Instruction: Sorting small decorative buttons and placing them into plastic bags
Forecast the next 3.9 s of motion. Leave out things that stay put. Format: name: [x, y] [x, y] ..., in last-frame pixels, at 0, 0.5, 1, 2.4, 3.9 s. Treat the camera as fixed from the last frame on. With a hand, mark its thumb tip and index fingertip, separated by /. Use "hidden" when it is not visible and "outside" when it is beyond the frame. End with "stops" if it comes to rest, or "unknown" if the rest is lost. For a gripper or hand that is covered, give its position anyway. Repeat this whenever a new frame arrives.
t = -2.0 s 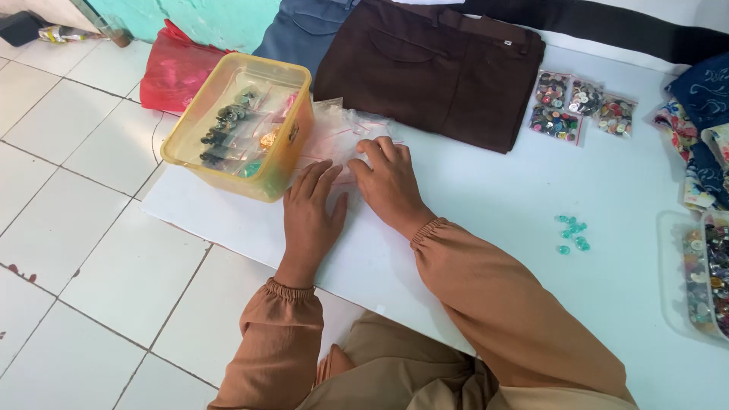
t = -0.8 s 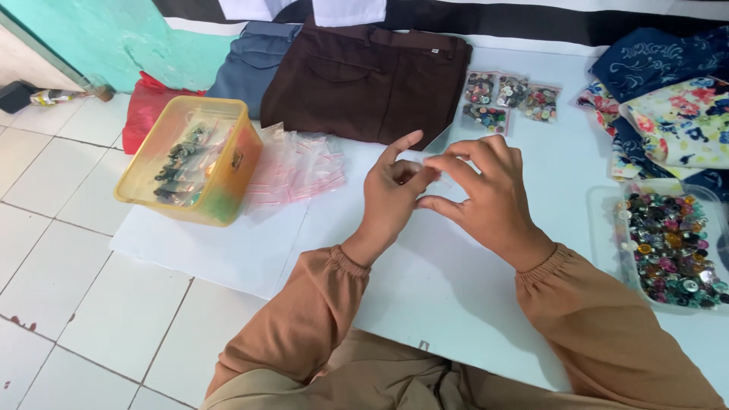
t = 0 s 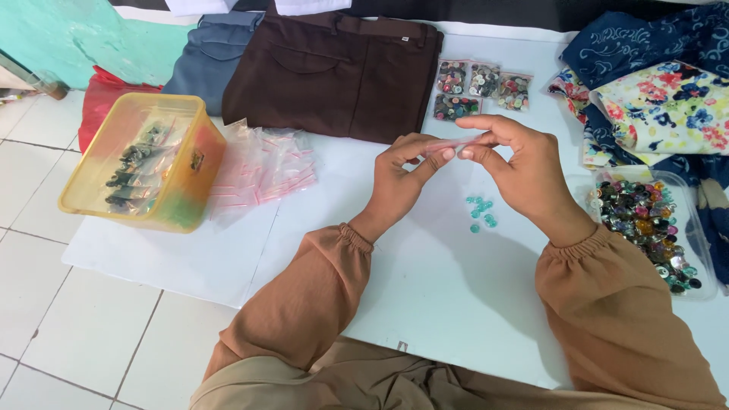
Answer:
small clear zip bag: [447, 146] [448, 166] [459, 178] [443, 169] [446, 171]
teal button: [487, 204] [487, 204] [487, 204] [487, 204] [466, 150]
left hand: [454, 155]/[454, 144] [453, 164]/[444, 164] [476, 196]/[474, 145] [465, 177]/[455, 136] [467, 181]/[459, 138]
right hand: [466, 147]/[458, 122] [463, 158]/[461, 158] [479, 171]/[466, 174] [472, 147]/[471, 134] [465, 158]/[469, 144]

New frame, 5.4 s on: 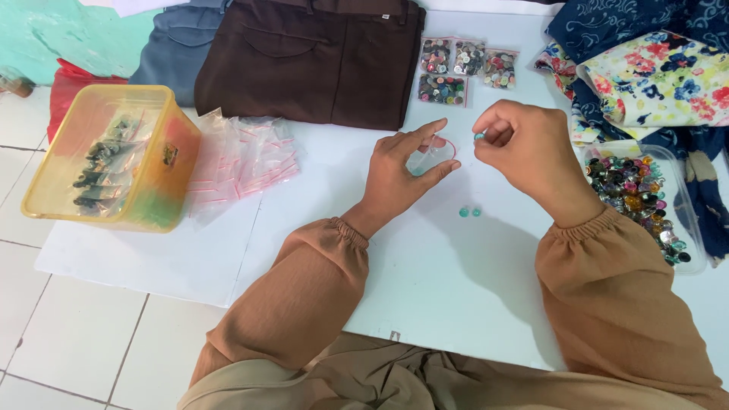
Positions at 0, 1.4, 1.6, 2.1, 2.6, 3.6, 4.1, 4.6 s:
small clear zip bag: [431, 156] [430, 156] [429, 156] [432, 160] [429, 161] [330, 182] [97, 201] [107, 192]
teal button: [464, 212] hidden [471, 182] hidden hidden hidden hidden hidden
left hand: [454, 164]/[446, 121] [452, 163]/[444, 121] [452, 162]/[443, 119] [456, 168]/[449, 122] [450, 153]/[448, 126] [309, 164]/[287, 135] [49, 185]/[23, 178] [67, 199]/[71, 192]
right hand: [480, 143]/[480, 133] [463, 220]/[457, 218] [471, 186]/[468, 187] [465, 141]/[449, 135] [453, 153]/[447, 148] [351, 203]/[362, 164] [138, 203]/[139, 192] [128, 185]/[123, 192]

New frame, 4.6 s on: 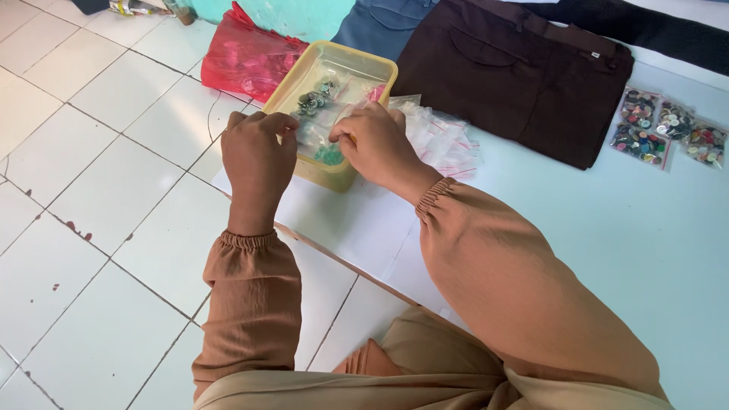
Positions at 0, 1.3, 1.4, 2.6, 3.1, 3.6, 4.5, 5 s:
dark round button: hidden hidden hidden hidden hidden hidden outside [672, 250]
dark round button: hidden hidden hidden hidden hidden hidden outside [703, 261]
left hand: [286, 132]/[291, 127] [677, 297]/[663, 294] outside/[711, 312] outside outside outside outside [665, 248]/[681, 250]
right hand: [341, 137]/[333, 142] outside outside outside outside outside outside [703, 266]/[696, 258]

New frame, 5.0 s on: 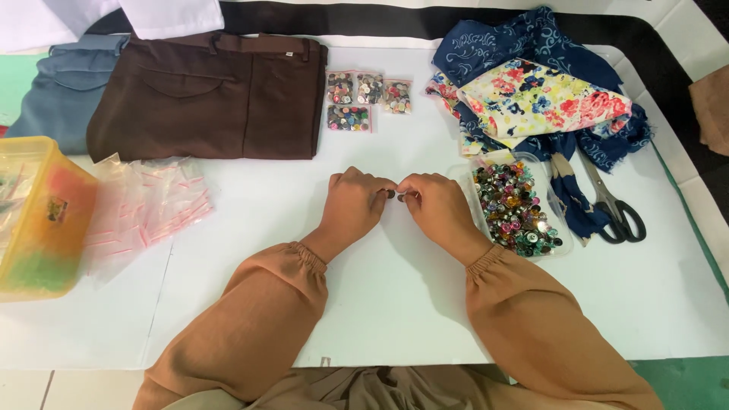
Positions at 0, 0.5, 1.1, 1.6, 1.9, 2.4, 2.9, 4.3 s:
left hand: [381, 196]/[390, 192] [390, 191]/[395, 180] [485, 184]/[487, 179] [480, 174]/[482, 175] [480, 173]/[481, 173] [484, 179]/[484, 178] [429, 184]/[427, 180] [430, 224]/[435, 216]
right hand: [410, 197]/[402, 194] [482, 166]/[476, 161] [500, 197]/[501, 191] [500, 198]/[502, 193] [501, 197]/[501, 192] [509, 184]/[507, 181] [473, 184]/[473, 181] [534, 190]/[533, 185]

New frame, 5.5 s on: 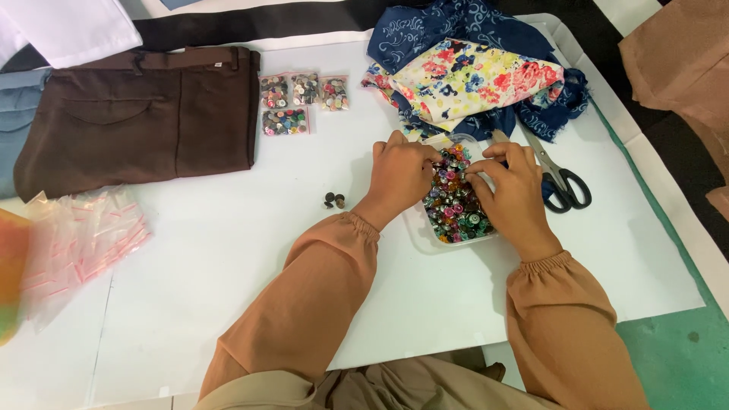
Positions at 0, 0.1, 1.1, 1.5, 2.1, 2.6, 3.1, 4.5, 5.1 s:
left hand: [426, 166]/[436, 162] [429, 169]/[438, 163] [441, 176]/[449, 168] [435, 183]/[445, 174] [314, 206]/[321, 199] [323, 220]/[324, 203] [350, 190]/[355, 185] [438, 200]/[448, 198] [364, 196]/[368, 191]
right hand: [472, 175]/[472, 177] [472, 175]/[473, 175] [468, 186]/[468, 178] [467, 170]/[465, 167] [355, 209]/[353, 210] [346, 206]/[345, 201] [459, 176]/[455, 171] [467, 195]/[470, 190] [455, 171]/[459, 166]

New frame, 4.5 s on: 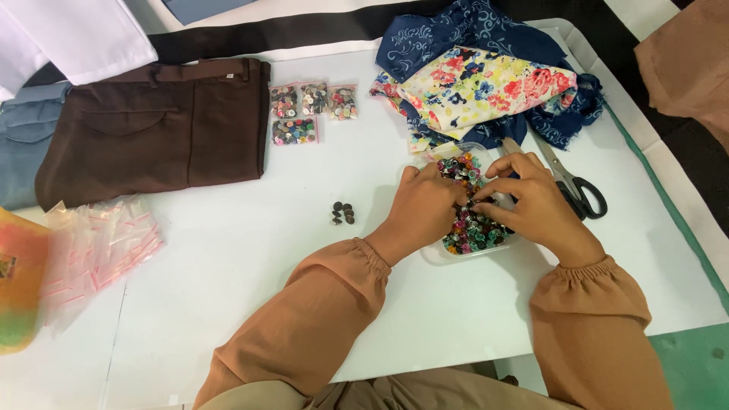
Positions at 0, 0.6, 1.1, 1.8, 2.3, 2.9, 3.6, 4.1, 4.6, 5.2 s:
small clear zip bag: hidden hidden hidden hidden hidden hidden [32, 326] [99, 276] [262, 206] [270, 194]
dark round button: hidden [379, 201] [335, 222] stops
dark round button: hidden [464, 178] [348, 221] stops
left hand: [448, 209]/[457, 207] [372, 206]/[376, 202] [328, 232]/[331, 224] [327, 227]/[323, 216] [128, 274]/[129, 265] [61, 318]/[50, 307] outside [53, 296]/[7, 289] [269, 212]/[266, 202] [290, 196]/[269, 199]
right hand: [477, 204]/[480, 200] [464, 181]/[468, 176] [351, 226]/[350, 224] [356, 219]/[354, 215] [225, 319]/[217, 326] [72, 305]/[56, 304] [53, 298]/[51, 301] [126, 284]/[131, 279] [269, 201]/[271, 204] [284, 185]/[277, 178]

